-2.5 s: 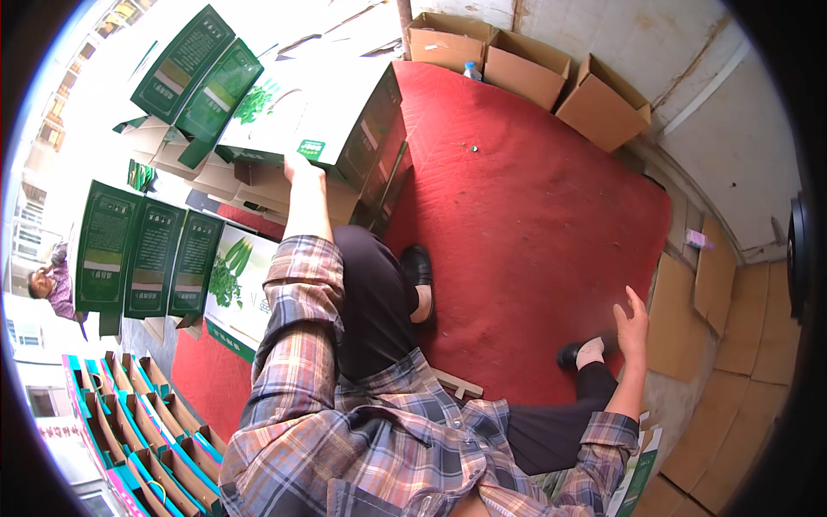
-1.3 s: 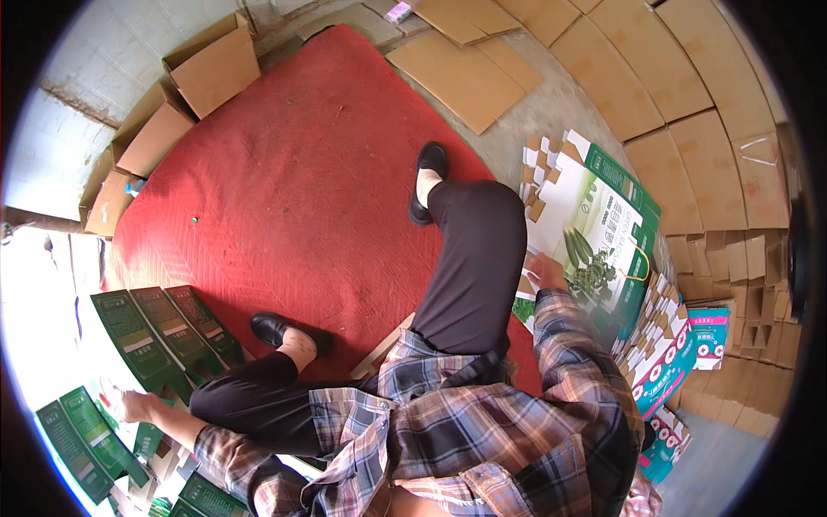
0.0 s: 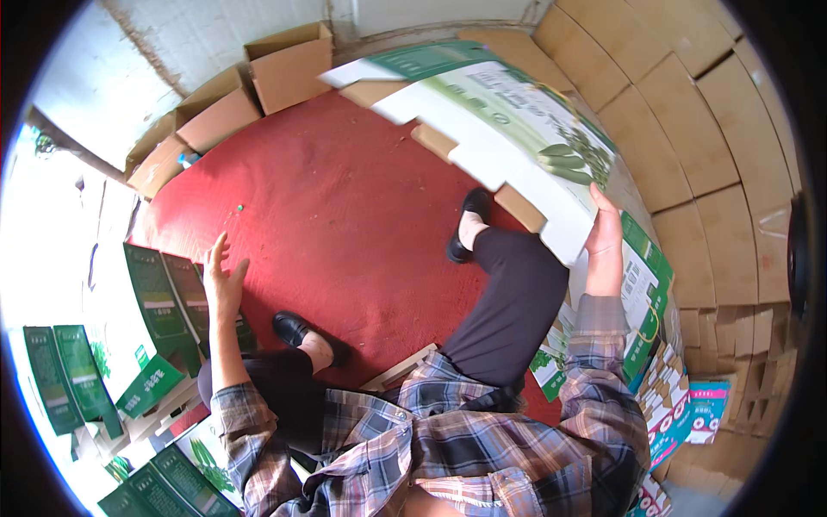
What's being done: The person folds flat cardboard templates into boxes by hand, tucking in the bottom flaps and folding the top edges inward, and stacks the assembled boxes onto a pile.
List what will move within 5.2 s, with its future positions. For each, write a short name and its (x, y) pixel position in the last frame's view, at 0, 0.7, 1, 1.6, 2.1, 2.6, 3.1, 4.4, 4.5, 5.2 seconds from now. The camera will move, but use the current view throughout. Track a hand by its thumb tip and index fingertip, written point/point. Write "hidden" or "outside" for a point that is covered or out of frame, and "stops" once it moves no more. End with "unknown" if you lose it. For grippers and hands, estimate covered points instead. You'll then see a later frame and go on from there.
dark green and white radish gift box with yellow handle: (498, 129) (305, 218) (311, 225) (306, 229) (273, 225) (265, 228) (305, 225) (288, 231) (289, 231) (302, 228)
left hand: (245, 259)/(224, 230) (220, 274)/(220, 264) (236, 266)/(239, 258) (253, 280)/(256, 267) (218, 266)/(219, 254) (227, 250)/(195, 224) (294, 277)/(273, 240) (288, 264)/(258, 229) (285, 258)/(256, 227) (309, 273)/(294, 247)
right hand: (595, 180)/(578, 176) (469, 139)/(458, 155) (448, 155)/(459, 148) (399, 161)/(443, 116) (438, 171)/(432, 126) (443, 183)/(434, 146) (445, 183)/(438, 146) (402, 189)/(402, 165) (400, 192)/(400, 163) (405, 224)/(388, 195)

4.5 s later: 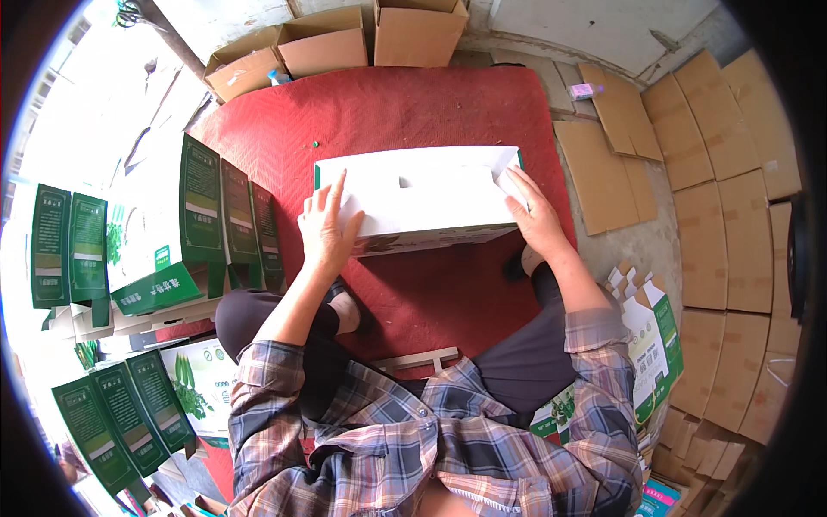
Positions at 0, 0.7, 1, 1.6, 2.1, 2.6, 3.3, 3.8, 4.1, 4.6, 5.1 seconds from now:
dark green and white radish gift box with yellow handle: (420, 198) (420, 198) (422, 197) (427, 200) (424, 179) (420, 204) (419, 210) (416, 207) (417, 206) (417, 208) (420, 212)
left hand: (362, 215)/(344, 171) (381, 239)/(375, 206) (379, 238)/(373, 202) (338, 221)/(339, 208) (283, 182)/(312, 175) (334, 232)/(332, 219) (318, 210)/(315, 169) (317, 207)/(328, 162) (324, 216)/(333, 165) (359, 233)/(342, 183) (360, 225)/(350, 203)
right hand: (505, 198)/(510, 169) (491, 229)/(487, 194) (491, 227)/(489, 192) (518, 195)/(510, 205) (546, 178)/(536, 165) (507, 224)/(504, 217) (519, 184)/(525, 173) (500, 193)/(500, 152) (486, 203)/(498, 158) (482, 207)/(496, 157) (490, 186)/(491, 169)

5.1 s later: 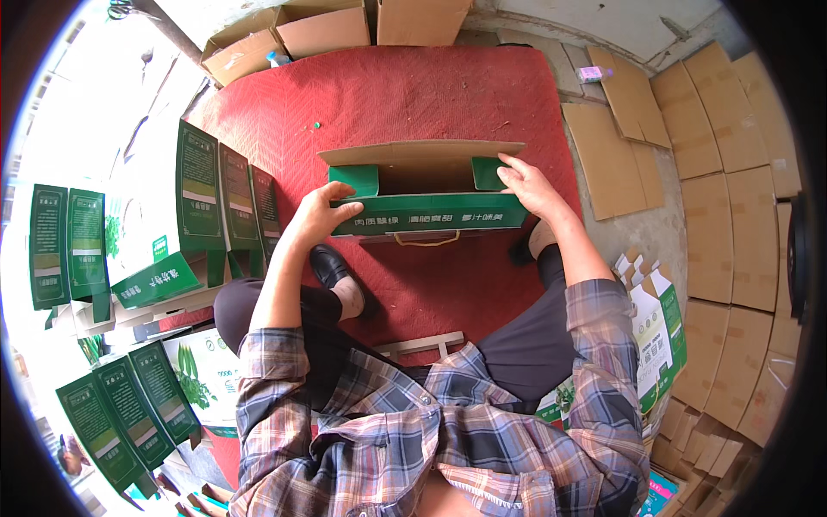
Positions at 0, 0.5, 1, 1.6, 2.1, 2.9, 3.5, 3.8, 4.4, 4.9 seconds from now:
dark green and white radish gift box with yellow handle: (424, 194) (423, 194) (420, 195) (416, 195) (420, 186) (159, 189) (165, 426) (194, 412) (198, 399) (191, 410)
left hand: (362, 208)/(351, 185) (379, 228)/(377, 188) (376, 233)/(379, 190) (382, 239)/(381, 184) (404, 225)/(409, 189) (120, 252)/(137, 202) (200, 456)/(195, 432) (218, 437)/(221, 420) (217, 436)/(223, 420) (171, 389)/(156, 377)
right hand: (497, 167)/(497, 150) (489, 232)/(487, 182) (493, 221)/(482, 184) (477, 227)/(472, 174) (496, 221)/(493, 168) (548, 158)/(547, 134) (536, 173)/(533, 151) (539, 176)/(537, 154) (545, 178)/(543, 158) (615, 202)/(618, 186)

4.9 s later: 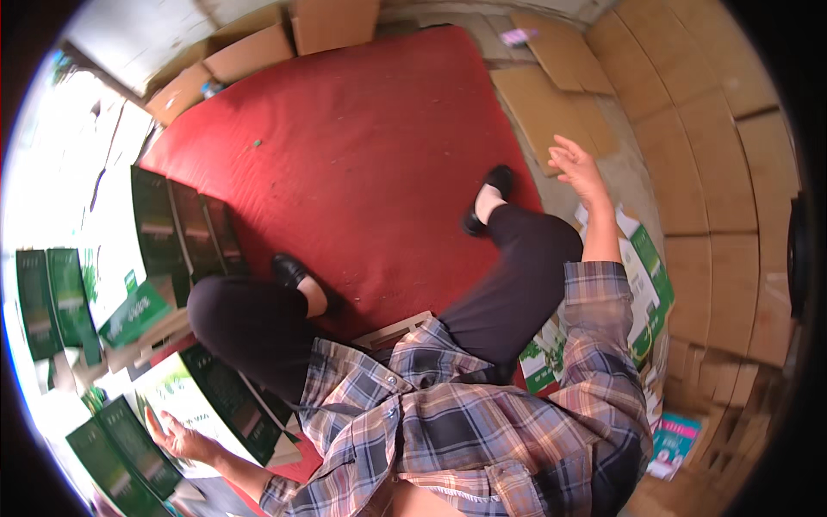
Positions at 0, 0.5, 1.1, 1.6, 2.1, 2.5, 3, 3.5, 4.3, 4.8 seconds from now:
bright green and white radish gift box with yellow handle: (640, 284) (640, 284) (626, 278) (636, 280) (664, 278) (598, 122) (391, 161) (356, 176) (356, 185) (364, 178)
left hand: (160, 412)/(145, 404) (243, 192)/(245, 176) (269, 222)/(269, 200) (275, 221)/(274, 200) (279, 224)/(279, 198) (275, 221)/(268, 189) (229, 196)/(229, 181) (255, 199)/(251, 185) (256, 202)/(261, 185) (260, 202)/(240, 175)
right hand: (553, 149)/(556, 134) (576, 320)/(569, 323) (587, 313)/(579, 313) (597, 315)/(589, 313) (661, 300)/(655, 297) (653, 215)/(647, 207) (539, 121)/(522, 120) (486, 115)/(493, 116) (447, 114)/(479, 95) (480, 99)/(462, 91)

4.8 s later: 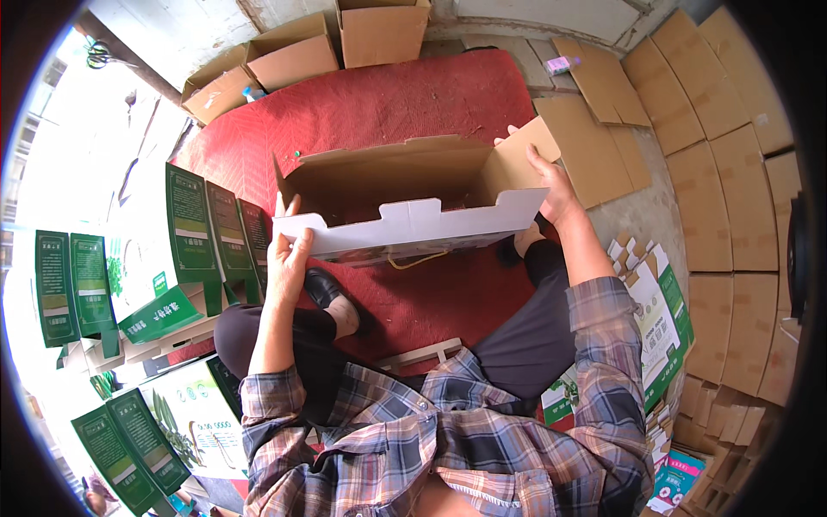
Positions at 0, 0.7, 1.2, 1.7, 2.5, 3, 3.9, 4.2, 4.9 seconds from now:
left hand: (308, 222)/(288, 193) (323, 226)/(290, 187) (327, 232)/(308, 188) (330, 231)/(342, 213) (359, 216)/(330, 171) (345, 206)/(322, 185) (301, 222)/(311, 224) (318, 239)/(325, 240) (336, 234)/(333, 218)
right hand: (529, 139)/(511, 128) (513, 156)/(504, 116) (475, 152)/(464, 116) (474, 144)/(476, 127) (465, 188)/(477, 148) (475, 173)/(488, 151) (512, 179)/(507, 193) (502, 203)/(496, 207) (502, 198)/(495, 183)

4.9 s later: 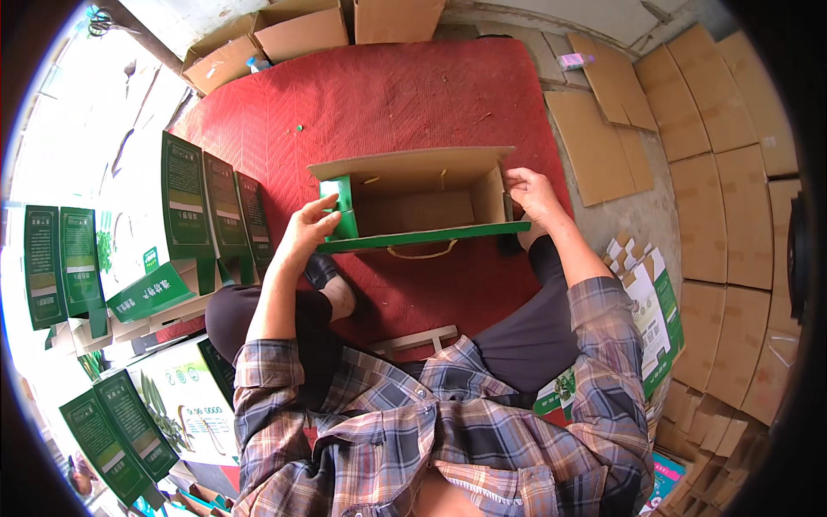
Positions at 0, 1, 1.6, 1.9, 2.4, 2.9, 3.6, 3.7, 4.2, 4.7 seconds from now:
bright green and white radish gift box with yellow handle: (417, 203) (417, 201) (413, 197) (413, 197) (413, 201) (419, 202) (392, 186) (374, 182) (175, 117) (91, 224)
left hand: (338, 212)/(334, 196) (368, 236)/(354, 202) (369, 245)/(366, 202) (369, 246)/(368, 203) (372, 248)/(369, 202) (400, 248)/(385, 196) (384, 232)/(370, 188) (371, 220)/(343, 183) (128, 186)/(144, 164) (90, 253)/(94, 234)
right hand: (509, 186)/(502, 171) (487, 233)/(477, 185) (485, 225)/(478, 186) (486, 226)/(479, 190) (482, 235)/(478, 189) (481, 234)/(481, 183) (514, 188)/(515, 149) (522, 183)/(523, 152) (543, 200)/(541, 175) (536, 213)/(532, 186)

